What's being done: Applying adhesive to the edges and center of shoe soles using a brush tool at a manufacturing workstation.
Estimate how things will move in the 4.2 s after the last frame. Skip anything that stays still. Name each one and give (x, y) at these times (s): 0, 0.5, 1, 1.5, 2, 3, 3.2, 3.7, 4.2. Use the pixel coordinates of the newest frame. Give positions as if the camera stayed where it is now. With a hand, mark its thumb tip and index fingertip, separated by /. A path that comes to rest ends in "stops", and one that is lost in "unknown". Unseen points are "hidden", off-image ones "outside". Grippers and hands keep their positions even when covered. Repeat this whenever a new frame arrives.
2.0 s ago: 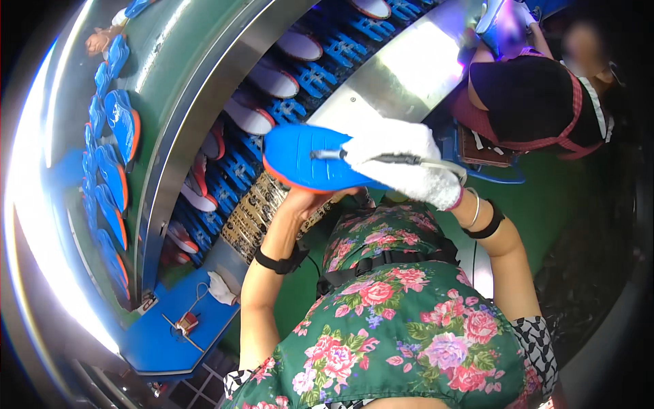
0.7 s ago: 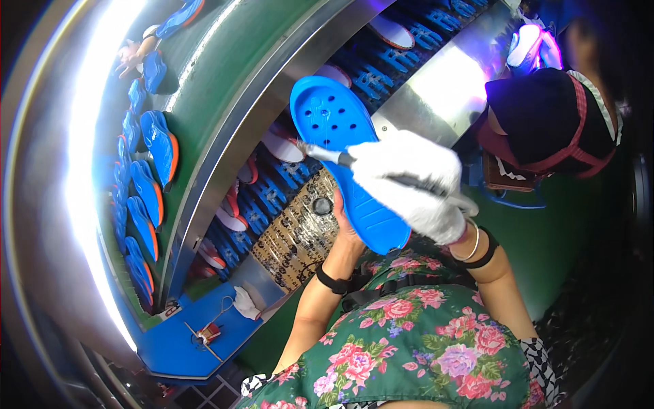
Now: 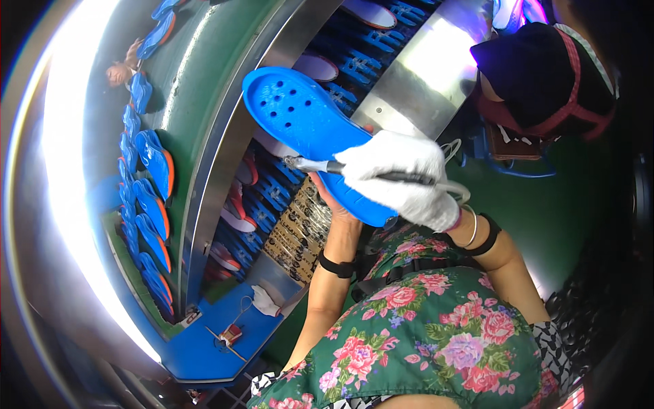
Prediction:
blue shoe sole with orange rim: (325, 143) (310, 130) (304, 128) (311, 120) (336, 122) (379, 123) (369, 127) (360, 139) (312, 153)
glue brush with feed tube: (342, 168) (357, 160) (368, 215) (368, 190) (370, 224) (375, 199) (372, 203) (387, 114) (380, 197)
left hand: (302, 166)/(349, 128) (287, 161)/(347, 109) (276, 159)/(345, 104) (274, 155)/(349, 108) (289, 141)/(365, 114) (309, 127)/(366, 120) (319, 129)/(366, 122) (317, 143)/(379, 133) (268, 188)/(334, 144)
right hand: (364, 182)/(355, 172) (371, 191)/(364, 181) (379, 221)/(371, 215) (384, 210)/(378, 206) (385, 236)/(382, 230) (396, 220)/(385, 217) (389, 219)/(383, 214) (402, 125)/(394, 115) (401, 200)/(397, 194)

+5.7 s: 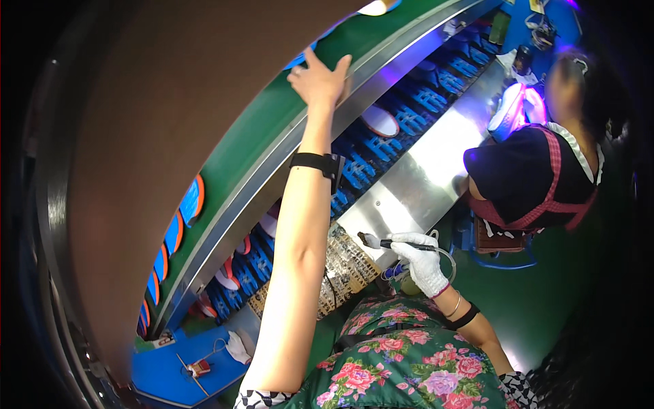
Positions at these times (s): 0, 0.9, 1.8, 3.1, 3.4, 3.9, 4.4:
blue shoe sole with orange rim: hidden (259, 126) (343, 246) (344, 234) (343, 232) (330, 235) (332, 227)
glue brush with feed tube: (390, 243) (388, 252) (374, 225) (354, 248) (362, 239) (359, 250) (362, 252)
left hand: (347, 59)/(297, 48) (213, 174)/(220, 156) (302, 238)/(342, 220) (314, 242)/(349, 221) (311, 240)/(347, 220) (292, 242)/(316, 229) (287, 235)/(355, 213)
right hand: (395, 248)/(392, 240) (390, 257)/(387, 249) (383, 235)/(382, 225) (367, 266)/(359, 258) (362, 263)/(357, 253) (374, 272)/(369, 262) (372, 270)/(368, 266)

